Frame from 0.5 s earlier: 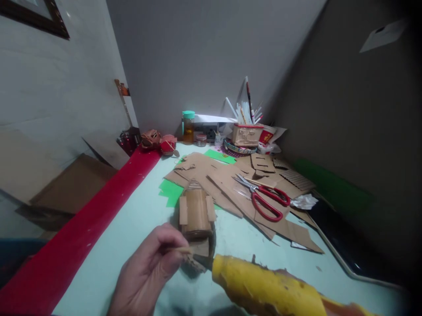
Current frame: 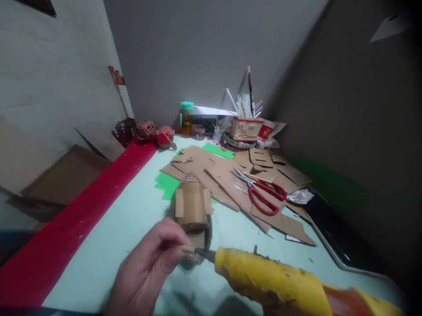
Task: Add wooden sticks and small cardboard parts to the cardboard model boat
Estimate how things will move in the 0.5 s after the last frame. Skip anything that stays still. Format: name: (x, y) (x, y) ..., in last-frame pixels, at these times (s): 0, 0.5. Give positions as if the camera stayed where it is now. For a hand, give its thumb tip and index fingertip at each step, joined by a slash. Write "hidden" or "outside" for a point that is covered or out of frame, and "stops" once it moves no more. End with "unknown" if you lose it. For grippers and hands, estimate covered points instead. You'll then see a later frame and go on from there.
right hand: outside/(249, 270) (275, 306)/(252, 266)

